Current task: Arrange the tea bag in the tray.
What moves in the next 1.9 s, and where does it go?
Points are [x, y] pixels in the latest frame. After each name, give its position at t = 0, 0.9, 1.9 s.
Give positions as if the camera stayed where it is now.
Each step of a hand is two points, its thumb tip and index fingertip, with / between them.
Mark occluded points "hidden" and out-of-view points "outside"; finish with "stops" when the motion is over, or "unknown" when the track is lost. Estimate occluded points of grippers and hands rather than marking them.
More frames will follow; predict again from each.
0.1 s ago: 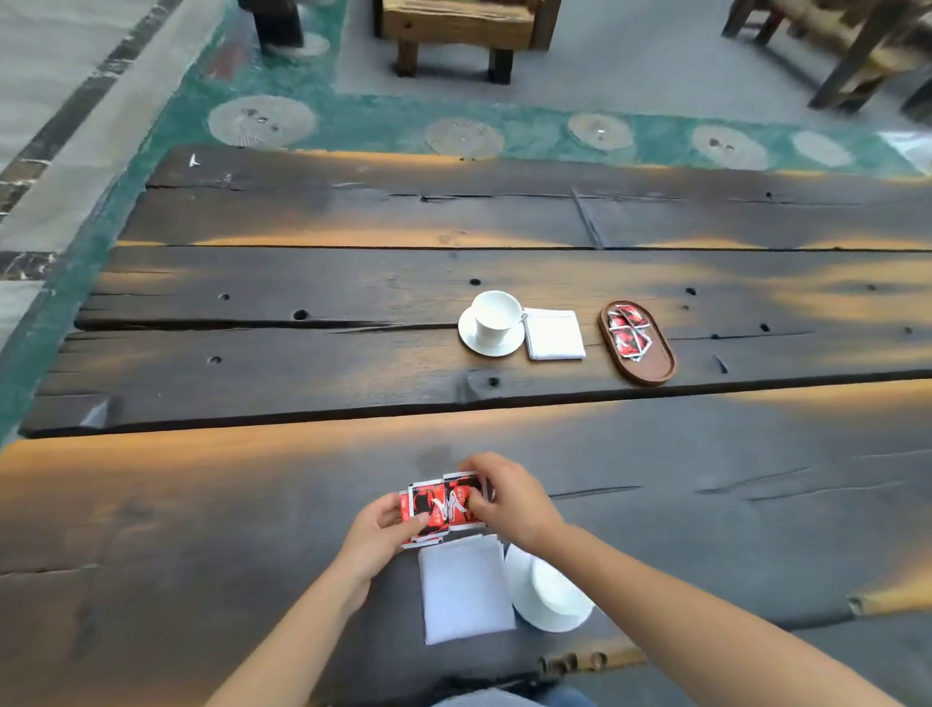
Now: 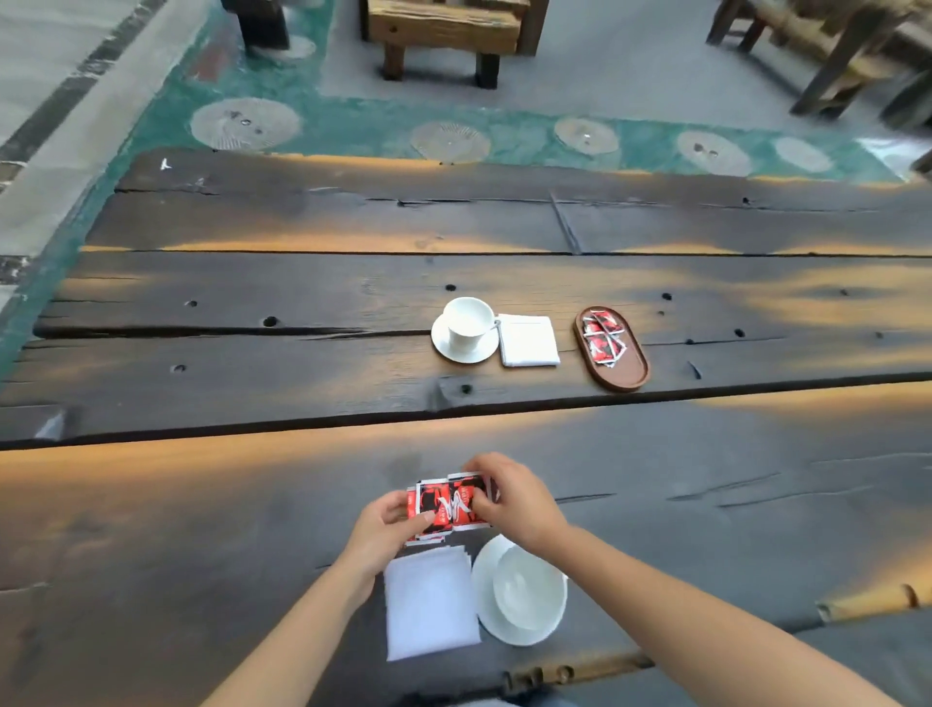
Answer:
bunch of red tea bag packets: [449, 504] [637, 374] [619, 357]
left hand: [434, 514]/[432, 494] [628, 377]/[613, 374] [603, 351]/[590, 349]
right hand: [479, 490]/[467, 477] [661, 370]/[654, 359] [633, 355]/[634, 338]

